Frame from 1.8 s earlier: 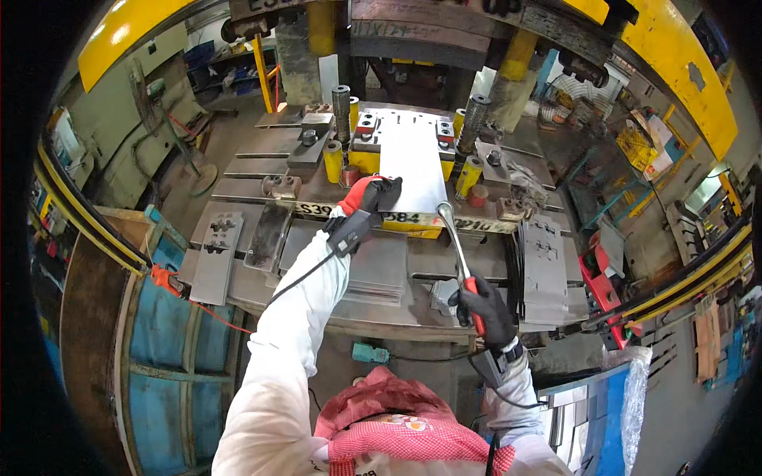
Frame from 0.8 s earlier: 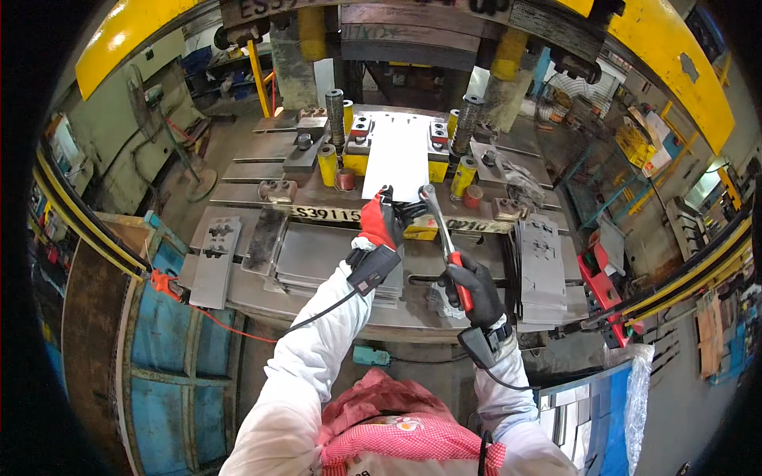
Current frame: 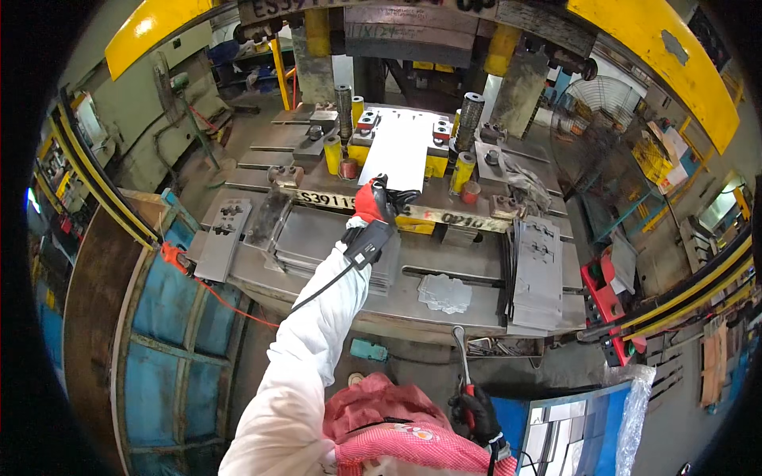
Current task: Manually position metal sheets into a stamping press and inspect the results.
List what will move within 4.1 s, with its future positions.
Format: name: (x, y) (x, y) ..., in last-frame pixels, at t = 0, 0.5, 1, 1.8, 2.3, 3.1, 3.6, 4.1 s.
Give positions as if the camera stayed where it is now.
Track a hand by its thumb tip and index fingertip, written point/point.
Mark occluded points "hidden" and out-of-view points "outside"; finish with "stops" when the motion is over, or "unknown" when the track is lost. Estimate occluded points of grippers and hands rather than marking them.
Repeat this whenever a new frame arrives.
red-handled magnetic pickup tool: (466, 374) (468, 371) (464, 370) (462, 371) (462, 356) (431, 143) (456, 277) (463, 363)
stamped metal blank: hidden hidden hidden hidden hidden (401, 113) (420, 198) (446, 288)
left hand: (381, 173)/(396, 171) (375, 174)/(388, 169) (378, 173)/(389, 167) (386, 179)/(389, 186) (377, 170)/(392, 172) (390, 174)/(408, 172) (371, 180)/(387, 180) (379, 178)/(395, 178)
right hand: (464, 397)/(460, 392) (469, 394)/(464, 387) (464, 393)/(460, 387) (462, 394)/(459, 383) (464, 381)/(459, 372) (434, 140)/(428, 145) (451, 312)/(458, 277) (454, 396)/(466, 362)

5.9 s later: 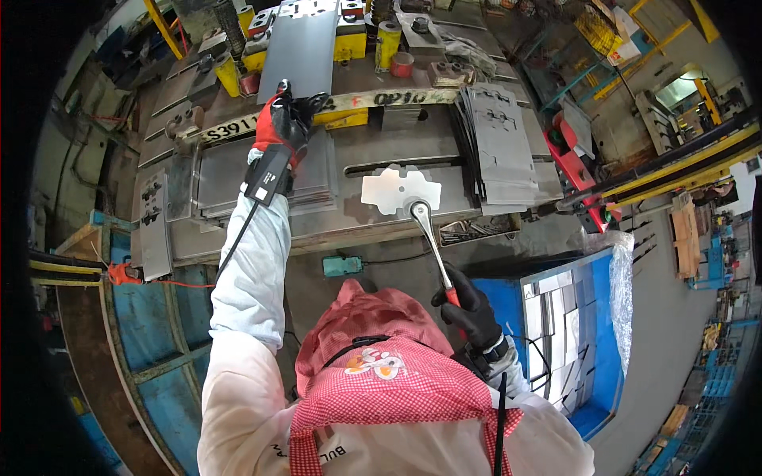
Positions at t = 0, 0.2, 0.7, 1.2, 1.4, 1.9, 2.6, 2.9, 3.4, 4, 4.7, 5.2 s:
red-handled magnetic pickup tool: (443, 270) (441, 271) (452, 265) (452, 263) (441, 268) (437, 277) (438, 238) (437, 250) (450, 257) (449, 259) (438, 256) (429, 268)
rectangular metal sheet: (300, 50) (294, 52) (299, 52) (293, 53) (297, 52) (299, 52) (296, 48) (298, 33) (296, 20) stops
stamped metal blank: (400, 192) (399, 193) (401, 188) (402, 198) (399, 207) (394, 219) (400, 185) stops
left hand: (285, 86)/(297, 86) (289, 88)/(298, 87) (280, 84)/(294, 84) (274, 85)/(294, 84) (276, 84)/(292, 83) (279, 93)/(285, 91) (295, 107)/(293, 97) (297, 76)/(309, 76) (292, 51)/(307, 49) (279, 58)/(300, 53) (240, 258)/(217, 237) (231, 254)/(216, 235)
right hand: (442, 309)/(447, 267) (441, 308)/(447, 266) (456, 293)/(444, 280) (462, 287)/(443, 282) (450, 292)/(440, 292) (441, 305)/(439, 275) (440, 263)/(437, 247) (439, 277)/(436, 262) (450, 284)/(447, 277) (450, 288)/(446, 278) (442, 281)/(435, 271) (438, 294)/(431, 278)

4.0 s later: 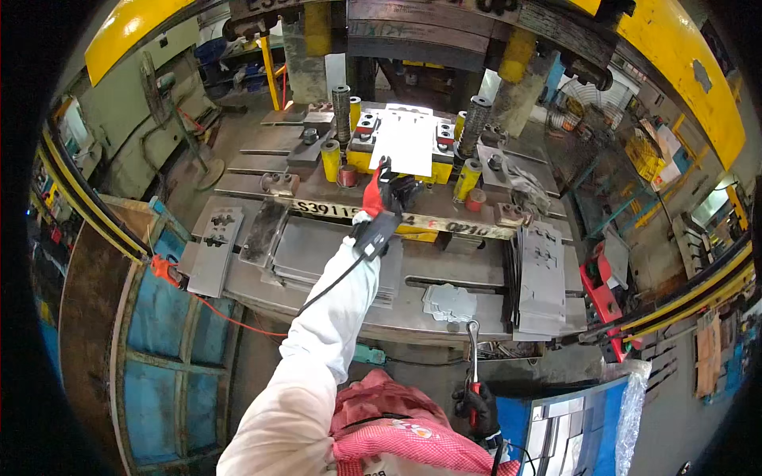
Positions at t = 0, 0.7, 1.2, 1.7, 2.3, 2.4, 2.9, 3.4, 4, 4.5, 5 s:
red-handled magnetic pickup tool: (475, 371) (467, 367) (456, 375) (461, 382) (455, 376) (455, 375) (457, 377) (454, 370) (447, 153) (484, 309) (469, 347)
stamped metal blank: hidden hidden hidden hidden hidden hidden hidden hidden (413, 115) (447, 239) (447, 300)
left hand: (381, 163)/(397, 163) (286, 313)/(272, 287) (279, 306)/(271, 285) (280, 305)/(271, 284) (281, 305)/(271, 284) (281, 306)/(271, 285) (278, 304)/(271, 283) (278, 303)/(271, 282) (270, 309)/(251, 290) (377, 192)/(385, 178) (378, 171)/(383, 178)
right hand: (470, 394)/(468, 387) (465, 387)/(461, 378) (458, 398)/(455, 384) (460, 404)/(456, 393) (457, 400)/(453, 385) (456, 401)/(452, 384) (457, 402)/(456, 378) (456, 398)/(454, 369) (445, 160)/(439, 162) (480, 339)/(478, 318) (465, 370)/(471, 350)

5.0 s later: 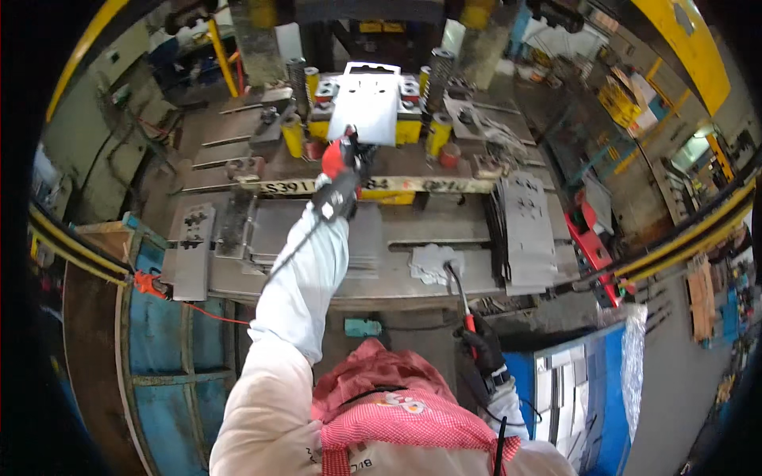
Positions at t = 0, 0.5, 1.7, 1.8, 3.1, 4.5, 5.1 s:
red-handled magnetic pickup tool: (466, 308) (449, 304) (411, 139) (409, 139) (484, 335) (473, 339) (469, 316)
rectangular metal sheet: (366, 105) (327, 252) (364, 118) (362, 119) (377, 117) (363, 128) (373, 121)
left hand: (349, 138)/(355, 145) (286, 199)/(292, 190) (353, 159)/(380, 164) (352, 156)/(379, 159) (352, 148)/(378, 149) (343, 147)/(371, 148) (351, 150)/(373, 154)
right hand: (465, 332)/(468, 311) (464, 347)/(467, 300) (419, 152)/(411, 146) (417, 151)/(409, 145) (486, 358)/(480, 344) (477, 365)/(475, 339) (475, 348)/(473, 311)

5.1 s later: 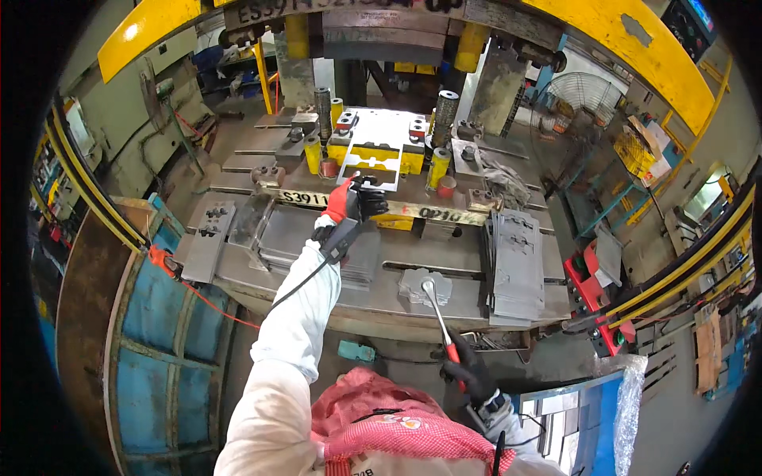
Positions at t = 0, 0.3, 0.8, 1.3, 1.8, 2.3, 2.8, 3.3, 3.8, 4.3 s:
red-handled magnetic pickup tool: (445, 334) (421, 182) (449, 258) (462, 326) (406, 256) (399, 291) (405, 272) (399, 252) (404, 260) (406, 266)
rectangular metal sheet: (375, 149) (374, 168) (345, 183) (121, 310) hidden hidden hidden hidden hidden hidden
stamped metal blank: hidden (383, 122) (412, 186) (426, 285) (411, 283) stops
left hand: (356, 173)/(375, 179) (351, 187)/(371, 187) (310, 229)/(319, 217) (135, 331)/(137, 325) (177, 305)/(180, 301) (329, 301)/(356, 288) (331, 305)/(349, 298) (328, 306)/(351, 301) (335, 295)/(358, 291) (332, 298)/(355, 294)
right hand: (447, 365)/(450, 331) (418, 209)/(422, 181) (443, 290)/(451, 255) (457, 350)/(466, 327) (410, 280)/(410, 255) (405, 322)/(408, 286) (408, 301)/(409, 272) (405, 281)/(406, 251) (408, 290)/(409, 258) (412, 292)/(411, 263)

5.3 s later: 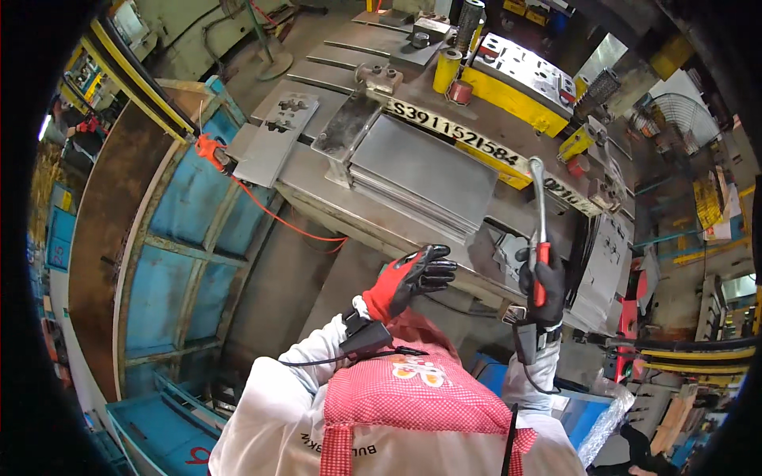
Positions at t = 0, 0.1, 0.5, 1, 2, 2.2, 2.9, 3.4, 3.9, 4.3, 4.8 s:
red-handled magnetic pickup tool: (542, 231) (523, 235) (392, 207) (411, 192) (419, 187) (403, 197) (471, 204) (507, 232) (514, 236) (514, 240) (516, 232)
left hand: (425, 253)/(446, 251) (423, 255)/(443, 252) (398, 275)/(415, 263) (376, 258)/(399, 254) (378, 254)/(401, 249) (377, 253)/(399, 249) (376, 251)/(396, 244) (393, 252)/(414, 251) (416, 220)/(441, 211) (444, 223)/(446, 221) (441, 214)/(441, 199)
right hand: (537, 266)/(540, 231) (517, 268)/(521, 231) (407, 233)/(398, 210) (433, 226)/(409, 209) (418, 219)/(420, 185) (408, 226)/(407, 201) (465, 241)/(475, 201) (498, 256)/(504, 229) (503, 265)/(512, 234) (505, 267)/(512, 234) (513, 256)/(509, 237)

